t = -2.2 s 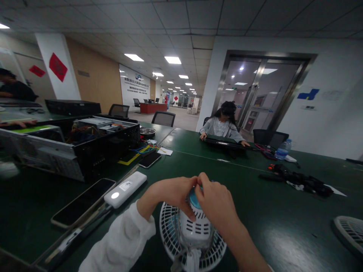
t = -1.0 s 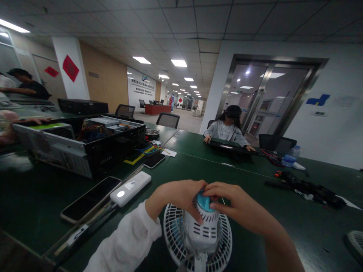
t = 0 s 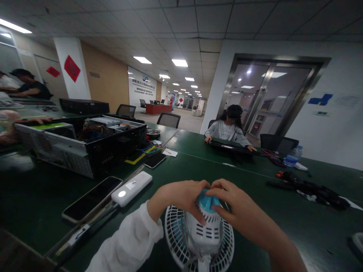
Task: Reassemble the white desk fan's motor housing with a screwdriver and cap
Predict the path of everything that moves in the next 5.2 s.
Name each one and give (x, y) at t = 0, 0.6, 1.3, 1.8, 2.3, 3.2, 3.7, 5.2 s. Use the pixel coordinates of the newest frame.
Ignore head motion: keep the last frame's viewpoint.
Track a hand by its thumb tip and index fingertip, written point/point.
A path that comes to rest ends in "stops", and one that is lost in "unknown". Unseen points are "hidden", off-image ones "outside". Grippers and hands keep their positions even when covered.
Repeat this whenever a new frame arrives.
left hand: (202, 229)/(211, 194) (202, 229)/(214, 193) (201, 230)/(211, 195) (202, 229)/(211, 196) (200, 229)/(212, 194) (201, 229)/(211, 194) (202, 230)/(211, 194) (201, 237)/(201, 187)
right hand: (213, 202)/(204, 199) (206, 193)/(207, 192) (214, 206)/(202, 204) (208, 197)/(205, 198) (210, 196)/(204, 195) (209, 191)/(205, 193) (213, 202)/(203, 199) (207, 196)/(200, 194)

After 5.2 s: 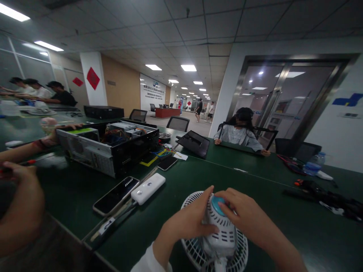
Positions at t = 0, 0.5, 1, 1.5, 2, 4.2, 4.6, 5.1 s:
right hand: (220, 200)/(213, 198) (224, 208)/(214, 200) (227, 210)/(215, 203) (226, 208)/(217, 202) (222, 206)/(215, 204) (228, 212)/(219, 203) (227, 212)/(223, 205) (226, 203)/(214, 196)

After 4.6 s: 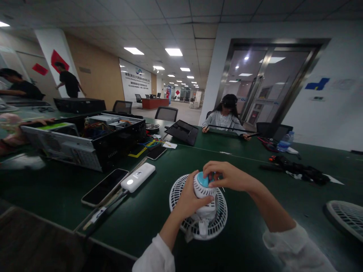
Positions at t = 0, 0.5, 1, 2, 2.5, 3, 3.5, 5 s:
small white desk fan: (200, 205) (200, 205) (200, 205) (220, 216) (301, 216) (308, 202) (299, 201) (193, 200)
round light-blue cap: (204, 180) (204, 182) (204, 183) (243, 190) (345, 250) (333, 233) (318, 228) (228, 192)
left hand: (213, 199)/(199, 172) (211, 200)/(199, 174) (211, 200)/(199, 175) (202, 207)/(193, 200) (303, 213)/(299, 193) (314, 199)/(313, 182) (302, 190)/(299, 180) unknown
right hand: (208, 186)/(205, 181) (208, 179)/(198, 175) (206, 180)/(209, 181) (244, 190)/(243, 191) (337, 240)/(331, 242) (327, 224)/(321, 219) (317, 225)/(314, 222) (244, 190)/(245, 189)

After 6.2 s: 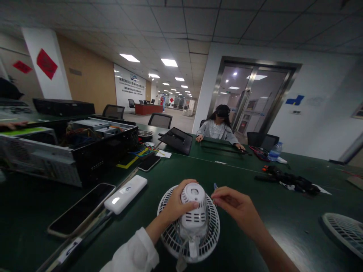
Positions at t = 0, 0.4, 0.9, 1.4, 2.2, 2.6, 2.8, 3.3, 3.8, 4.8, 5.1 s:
small purple-handled screwdriver: (216, 187) (216, 187) (216, 190) (223, 166) (204, 177) stops
right hand: (215, 200)/(213, 200) (198, 198)/(196, 198) (213, 184)/(215, 181) (224, 160)/(229, 152) (207, 169)/(204, 158) (210, 171)/(202, 161) (208, 172)/(201, 163) (207, 169)/(202, 162) (208, 168)/(201, 159) (206, 169)/(198, 159) (205, 170)/(197, 157)

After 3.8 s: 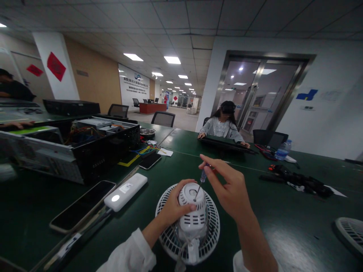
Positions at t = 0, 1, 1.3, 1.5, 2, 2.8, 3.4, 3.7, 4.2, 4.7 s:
right hand: (205, 167)/(197, 158) (203, 169)/(194, 158) (202, 170)/(193, 156) (203, 170)/(194, 160) (203, 170)/(197, 159) (200, 171)/(197, 161) (201, 170)/(196, 161) (204, 170)/(196, 157) (196, 170)/(193, 161) (201, 168)/(193, 159)

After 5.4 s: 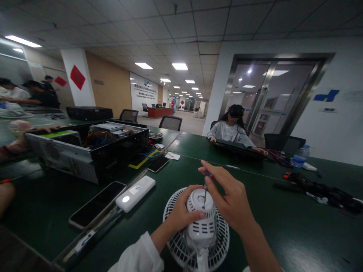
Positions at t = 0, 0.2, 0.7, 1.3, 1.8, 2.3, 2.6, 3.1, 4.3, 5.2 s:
right hand: (208, 178)/(199, 161) (204, 179)/(199, 162) (211, 177)/(204, 160) (210, 178)/(206, 170) (212, 177)/(207, 169) (212, 177)/(206, 164) (214, 176)/(206, 163) (212, 177)/(206, 166) stops

